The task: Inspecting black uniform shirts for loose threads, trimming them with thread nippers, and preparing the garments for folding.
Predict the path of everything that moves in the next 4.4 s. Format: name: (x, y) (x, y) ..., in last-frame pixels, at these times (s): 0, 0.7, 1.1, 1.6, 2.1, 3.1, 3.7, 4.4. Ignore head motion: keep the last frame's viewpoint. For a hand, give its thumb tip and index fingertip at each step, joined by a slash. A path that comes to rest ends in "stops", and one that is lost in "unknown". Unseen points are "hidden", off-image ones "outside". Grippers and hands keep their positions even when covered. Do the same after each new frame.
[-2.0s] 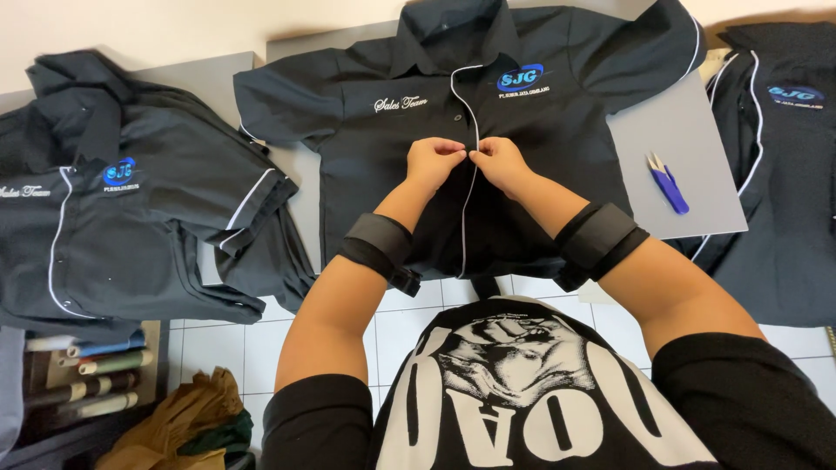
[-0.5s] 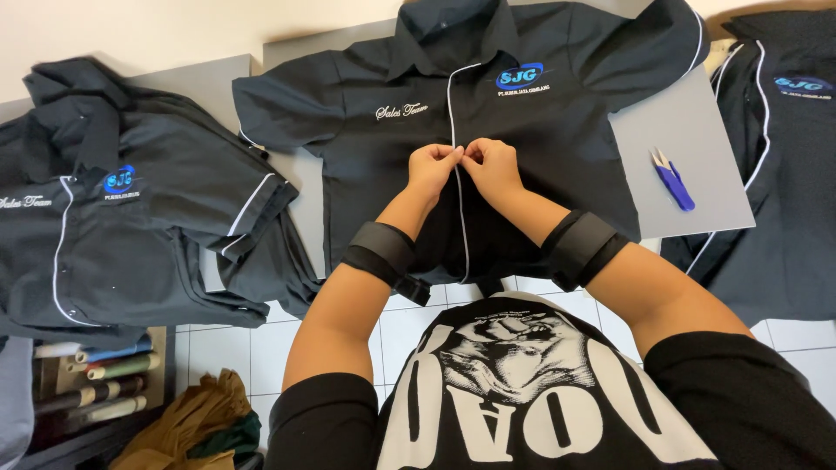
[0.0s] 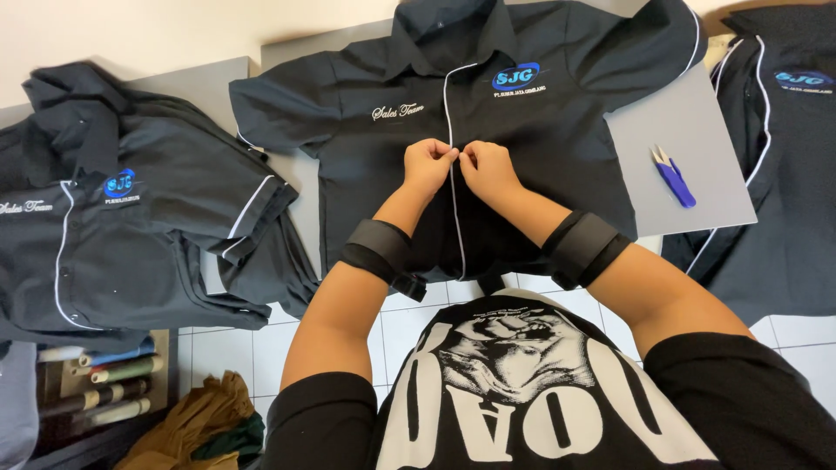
black uniform shirt with white piping: (461, 133) (463, 138) (461, 138) (462, 138) (461, 134) (462, 144) (465, 152) (468, 161)
left hand: (457, 149)/(454, 152) (461, 159)/(456, 158) (458, 164)/(456, 163) (459, 164)/(459, 161) (452, 159)/(459, 156) (434, 174)/(434, 157) (379, 210)/(372, 187) (421, 164)/(422, 162)
right hand: (461, 154)/(465, 155) (468, 155)/(470, 164) (467, 156)/(470, 165) (469, 155)/(471, 163) (460, 155)/(466, 152) (504, 146)/(490, 145) (540, 142)/(528, 112) (457, 135)/(480, 131)

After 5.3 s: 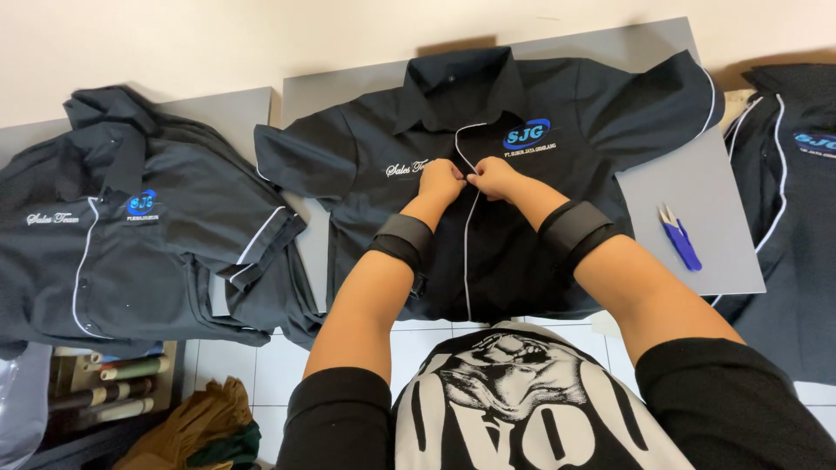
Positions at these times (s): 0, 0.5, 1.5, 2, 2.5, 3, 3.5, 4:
left hand: (464, 182)/(458, 177) (463, 175)/(463, 172) (462, 168)/(462, 163) (465, 161)/(461, 162) (466, 161)/(459, 161) (463, 161)/(459, 160) (409, 170)/(402, 160) (332, 144)/(322, 125)
right hand: (469, 181)/(472, 181) (469, 174)/(472, 172) (461, 172)/(469, 174) (464, 169)/(472, 169) (468, 165)/(471, 165) (470, 164)/(475, 167) (565, 142)/(568, 129) (601, 98)/(603, 71)

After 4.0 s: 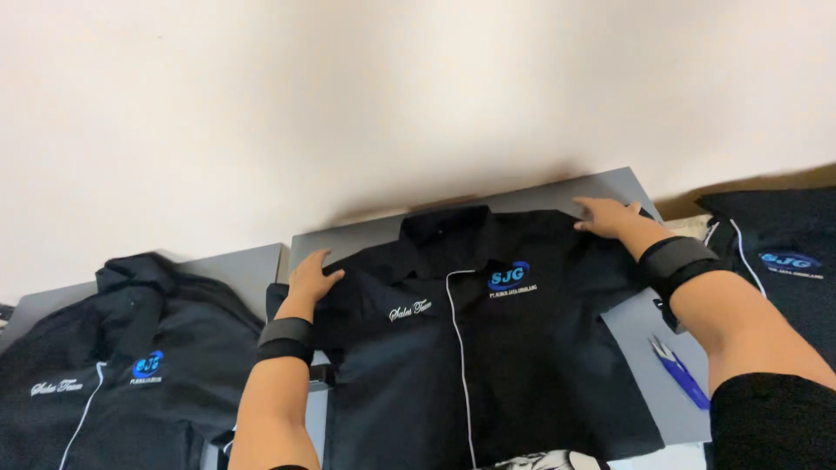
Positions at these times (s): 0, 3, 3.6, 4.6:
black uniform shirt with white piping: (470, 339) (516, 282) (501, 347) (503, 339)
left hand: (337, 270)/(329, 253) (272, 324)/(272, 320) outside/(324, 468) (338, 464)/(325, 437)
right hand: (578, 220)/(576, 197) (808, 289)/(797, 282) (729, 416)/(733, 413) (740, 377)/(719, 360)

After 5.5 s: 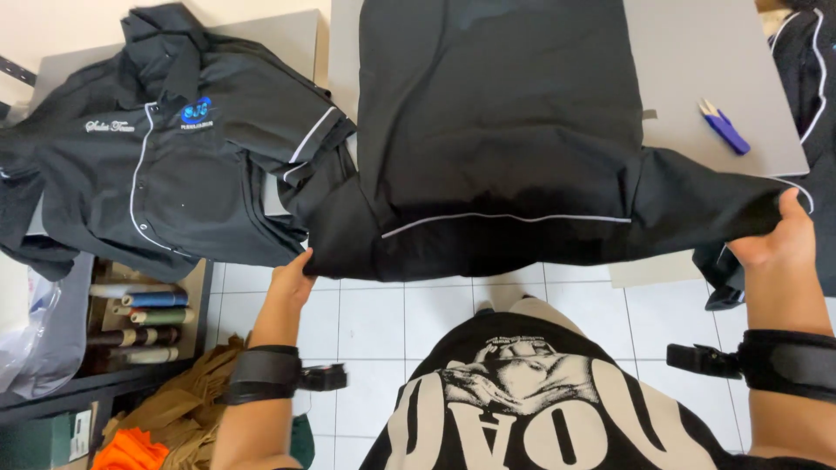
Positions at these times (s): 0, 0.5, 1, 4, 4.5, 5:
black uniform shirt with white piping: (499, 144) (503, 140) (521, 142) hidden outside (206, 418)
left hand: (303, 251)/(306, 252) (323, 255)/(324, 260) (296, 257)/(284, 257) unknown
right hand: (795, 190)/(757, 171) (785, 199)/(757, 185) (831, 221)/(794, 183) unknown

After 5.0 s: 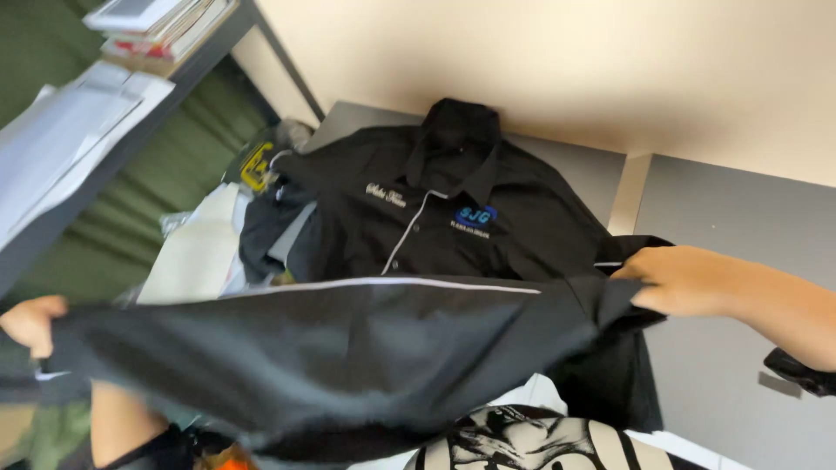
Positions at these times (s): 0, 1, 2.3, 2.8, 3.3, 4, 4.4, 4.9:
black uniform shirt with white piping: (353, 359) (409, 148) (487, 148) (480, 161) stops
left hand: (112, 272)/(90, 278) (328, 111)/(311, 111) (335, 163)/(331, 147) (414, 229)/(417, 213) (518, 304)/(524, 297) outside/(780, 452) outside/(715, 433) (759, 429)/(724, 407)
right hand: (619, 294)/(617, 286) (535, 180)/(530, 171) (647, 236)/(667, 219) (629, 304)/(612, 280) outside outside outside outside

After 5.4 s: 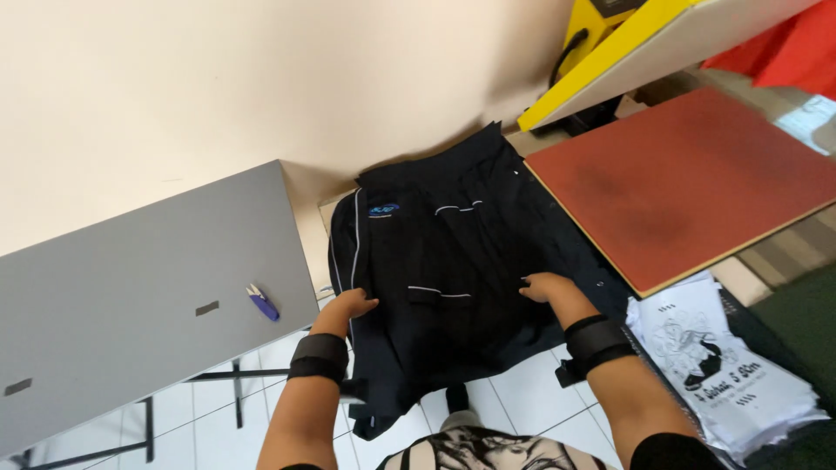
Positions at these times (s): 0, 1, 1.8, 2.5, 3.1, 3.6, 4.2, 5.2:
black uniform shirt with white piping: (451, 268) (421, 269) (372, 236) (325, 359) outside outside outside outside
left hand: (378, 301)/(364, 297) (355, 257)/(345, 252) (279, 235)/(278, 236) (87, 402)/(104, 397) outside unknown
right hand: (519, 291)/(525, 282) (482, 248)/(494, 236) (441, 219)/(455, 208) (438, 260)/(436, 240) (477, 260)/(469, 265) (451, 379)/(428, 393) outside (203, 117)/(195, 94)

